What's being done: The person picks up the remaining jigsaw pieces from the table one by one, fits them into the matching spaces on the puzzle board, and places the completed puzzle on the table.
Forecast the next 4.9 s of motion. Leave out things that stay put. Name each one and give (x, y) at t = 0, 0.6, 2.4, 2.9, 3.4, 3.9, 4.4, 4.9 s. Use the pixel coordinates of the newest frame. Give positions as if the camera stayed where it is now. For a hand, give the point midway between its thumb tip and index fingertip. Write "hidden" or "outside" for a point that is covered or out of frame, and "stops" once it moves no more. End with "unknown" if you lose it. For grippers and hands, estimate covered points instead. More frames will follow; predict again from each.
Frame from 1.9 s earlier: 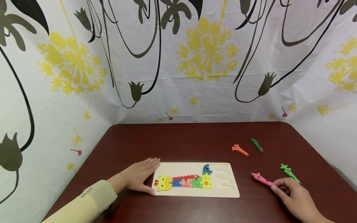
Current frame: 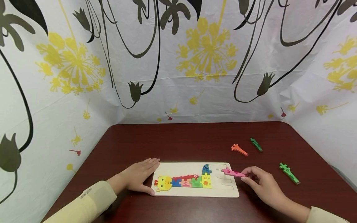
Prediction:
pink giraffe leg puzzle piece: (234, 173) (225, 178) (222, 185) stops
right hand: (245, 177) (238, 181) (231, 187) (231, 188) (231, 188) (230, 188) (230, 187) (232, 179)

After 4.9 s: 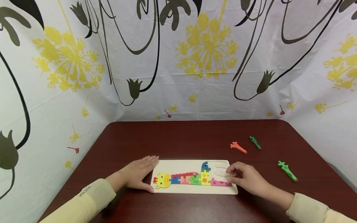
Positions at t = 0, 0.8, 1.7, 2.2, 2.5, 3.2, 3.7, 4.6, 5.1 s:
right hand: (231, 176) (247, 164) (274, 161) (290, 164) (297, 167) (298, 172) (296, 175) (294, 177) (295, 178)

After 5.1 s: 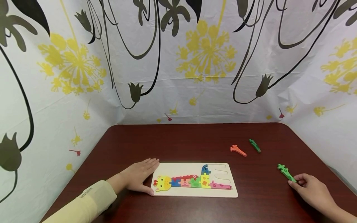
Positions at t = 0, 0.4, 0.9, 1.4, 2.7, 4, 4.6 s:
light green giraffe leg puzzle piece: (287, 173) (286, 173) (286, 173) (284, 166) (266, 156) (240, 160) (231, 165)
right hand: (294, 180) (295, 180) (296, 180) (295, 173) (276, 162) (251, 164) (241, 168)

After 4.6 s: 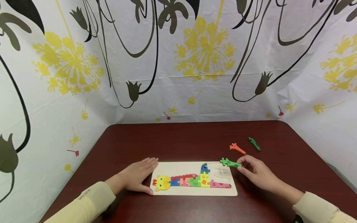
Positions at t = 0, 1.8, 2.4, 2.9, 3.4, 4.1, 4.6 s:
light green giraffe leg puzzle piece: (230, 164) (218, 175) (217, 176) stops
right hand: (240, 167) (227, 178) stops

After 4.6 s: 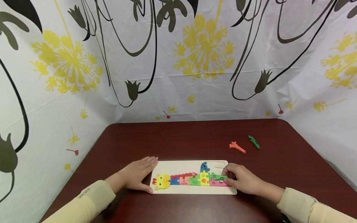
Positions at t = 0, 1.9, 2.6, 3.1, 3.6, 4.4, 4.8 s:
right hand: (226, 179) (226, 178) (228, 168) (235, 152) (243, 145) (244, 147) (243, 148)

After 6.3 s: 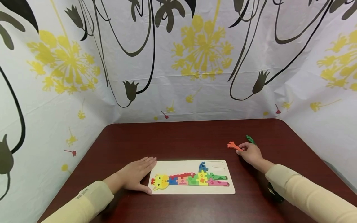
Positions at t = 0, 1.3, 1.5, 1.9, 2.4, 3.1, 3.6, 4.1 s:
orange giraffe leg puzzle piece: (235, 147) (235, 146) (234, 146) (231, 145) (228, 145) (222, 149) (218, 155) (216, 160)
right hand: (242, 150) (241, 149) (240, 149) (237, 148) (234, 147) (229, 152) (225, 158) (222, 162)

